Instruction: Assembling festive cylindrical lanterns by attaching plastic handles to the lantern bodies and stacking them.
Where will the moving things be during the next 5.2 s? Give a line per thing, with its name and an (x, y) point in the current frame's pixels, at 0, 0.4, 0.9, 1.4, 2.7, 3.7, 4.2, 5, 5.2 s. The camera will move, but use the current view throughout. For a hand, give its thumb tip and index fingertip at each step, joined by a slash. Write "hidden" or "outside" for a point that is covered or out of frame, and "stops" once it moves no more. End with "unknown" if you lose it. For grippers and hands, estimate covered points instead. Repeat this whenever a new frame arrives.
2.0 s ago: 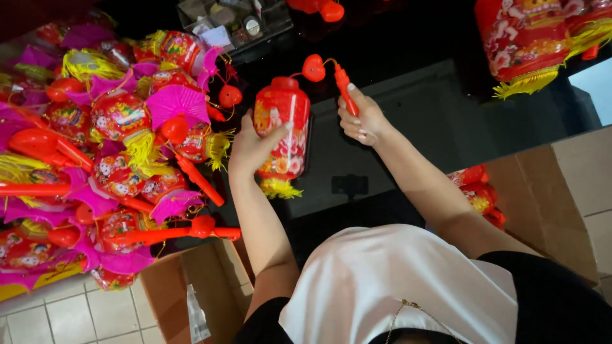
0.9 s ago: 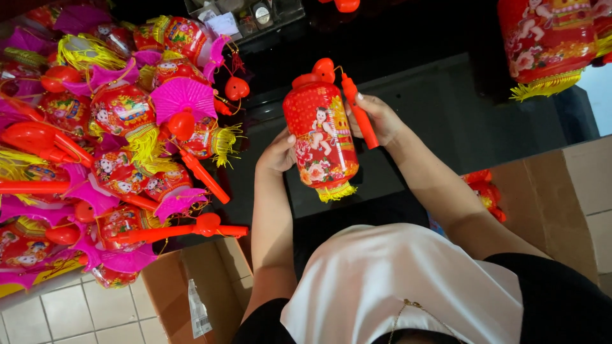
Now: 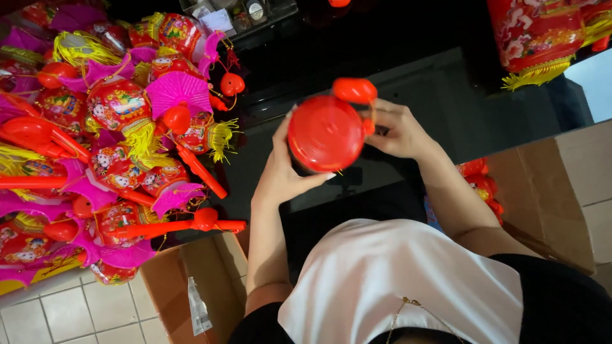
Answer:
red cylindrical lantern with yellow tassel: (325, 134) (331, 149) (329, 149) (313, 103) (322, 111) (321, 120) (315, 119) (303, 114) (303, 114)
red plastic tube handle: (369, 122) (370, 120) (369, 127) (356, 103) (356, 97) (353, 96) (354, 110) stops
left hand: (330, 176)/(293, 114) (321, 181)/(323, 179) (312, 181)/(293, 142) (289, 104)/(304, 90) (355, 170)/(344, 161) (290, 118)/(305, 107) (282, 120)/(313, 109) (264, 115)/(299, 108) (265, 117)/(299, 108)
right hand: (355, 135)/(360, 129) (378, 164)/(369, 141) (371, 156)/(365, 135) (352, 87)/(342, 100) (345, 114)/(336, 103) (349, 104)/(338, 113) (342, 108)/(345, 120) (355, 97)/(343, 104) (354, 100)/(345, 106)

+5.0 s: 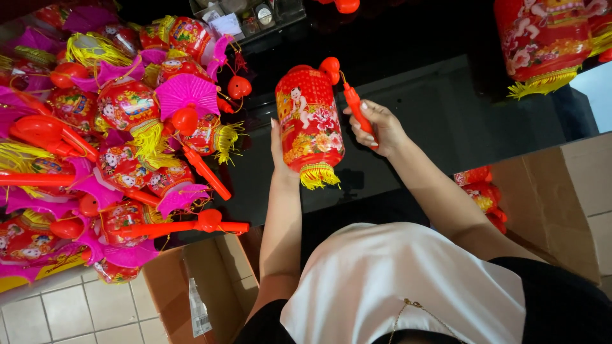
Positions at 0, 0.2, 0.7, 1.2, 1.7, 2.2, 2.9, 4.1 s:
red cylindrical lantern with yellow tassel: (310, 119) (309, 120) (301, 118) (302, 116) (301, 114) (327, 115) (339, 92) (307, 108)
red plastic tube handle: (361, 115) (360, 116) (359, 122) (360, 120) (360, 122) (370, 143) (368, 127) (365, 123)
left hand: (271, 120)/(306, 113) (272, 121)/(306, 113) (264, 123)/(298, 111) (265, 122)/(298, 110) (268, 122)/(296, 112) (300, 131)/(306, 112) (349, 161)/(343, 134) (269, 128)/(319, 119)
right hand: (362, 104)/(350, 110) (361, 107)/(352, 112) (357, 115)/(356, 117) (356, 113)/(357, 115) (362, 107)/(345, 114) (358, 125)/(340, 112) (359, 117)/(350, 87) (365, 114)/(354, 96)

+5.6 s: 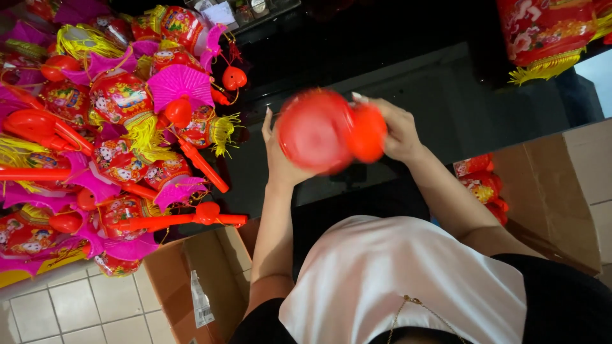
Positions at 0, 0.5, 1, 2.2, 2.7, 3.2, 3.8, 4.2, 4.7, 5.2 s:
red cylindrical lantern with yellow tassel: (316, 131) (288, 121) (267, 107) stops
red plastic tube handle: hidden (359, 100) (353, 103) (345, 99) (347, 98) (344, 97) stops
left hand: (328, 149)/(295, 112) (278, 120)/(250, 111) (350, 107)/(334, 90) (315, 90)/(322, 82) (315, 91)/(320, 83) (310, 91)/(316, 82) (308, 92)/(315, 83) (314, 93)/(319, 86) (311, 92)/(317, 85) (308, 93)/(314, 87)
right hand: (360, 127)/(361, 100) (358, 97)/(347, 88) (355, 101)/(354, 105) (360, 103)/(366, 109) (360, 104)/(366, 106) (360, 102)/(364, 112) (358, 106)/(366, 102) (359, 105)/(364, 105) (357, 106)/(358, 106) (354, 111)/(357, 97)

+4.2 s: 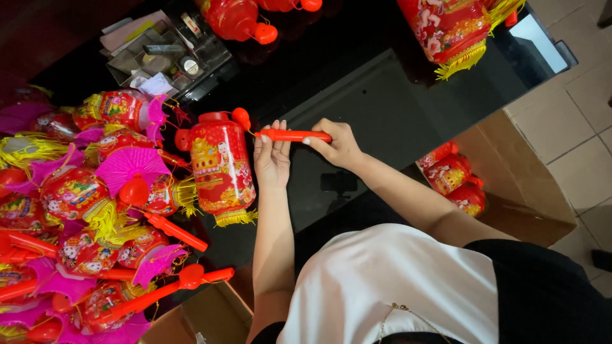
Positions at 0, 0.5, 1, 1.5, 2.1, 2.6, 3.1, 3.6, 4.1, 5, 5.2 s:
red plastic tube handle: (296, 136) (294, 137) (292, 138) (295, 150) (268, 164) (265, 161) (268, 138) (288, 138) (298, 161) (313, 115) (311, 107)
blue and white battery: hidden hidden hidden hidden hidden hidden hidden (273, 149) (272, 149) (286, 99) (285, 89)
blue and white battery: hidden hidden hidden hidden hidden hidden hidden (283, 152) (283, 145) (295, 99) (295, 91)
left hand: (265, 136)/(268, 127) (262, 135)/(266, 127) (259, 137)/(264, 130) (256, 132)/(264, 126) (253, 132)/(263, 123) (251, 132)/(260, 123) (265, 133)/(279, 137) (266, 127)/(279, 124) (259, 133)/(265, 121) (262, 128)/(267, 120) (266, 126)/(270, 125)
right hand: (306, 139)/(312, 137) (304, 141)/(306, 140) (302, 147)/(302, 134) (298, 160)/(297, 156) (258, 181)/(256, 174) (251, 180)/(249, 166) (251, 135)/(250, 128) (286, 110)/(284, 112) (276, 155)/(275, 127) (294, 107)/(290, 93) (288, 98)/(289, 78)

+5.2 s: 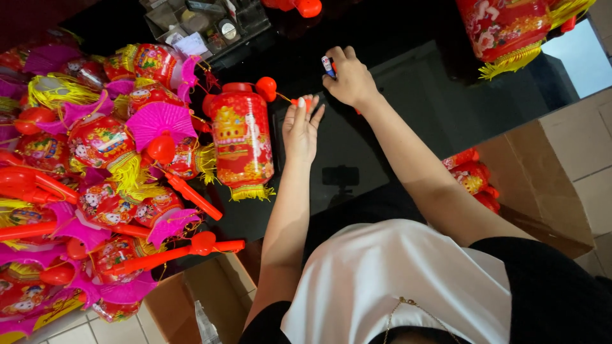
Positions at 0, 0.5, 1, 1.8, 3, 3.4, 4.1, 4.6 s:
red plastic tube handle: (346, 90) (359, 106) (337, 99) (323, 114) (325, 117) (324, 117) (323, 117) (319, 115)
blue and white battery: (327, 65) (278, 89) stops
left hand: (300, 102)/(304, 101) (304, 106)/(305, 103) (304, 106)/(305, 99) (296, 106)/(297, 99) (304, 109)/(300, 94) stops
right hand: (325, 77)/(329, 56) (345, 73)/(337, 74) (348, 83)/(349, 82) (330, 120)/(334, 113) (330, 123)/(331, 118) (327, 124)/(329, 114) (325, 125)/(328, 116) (328, 122)/(328, 123)

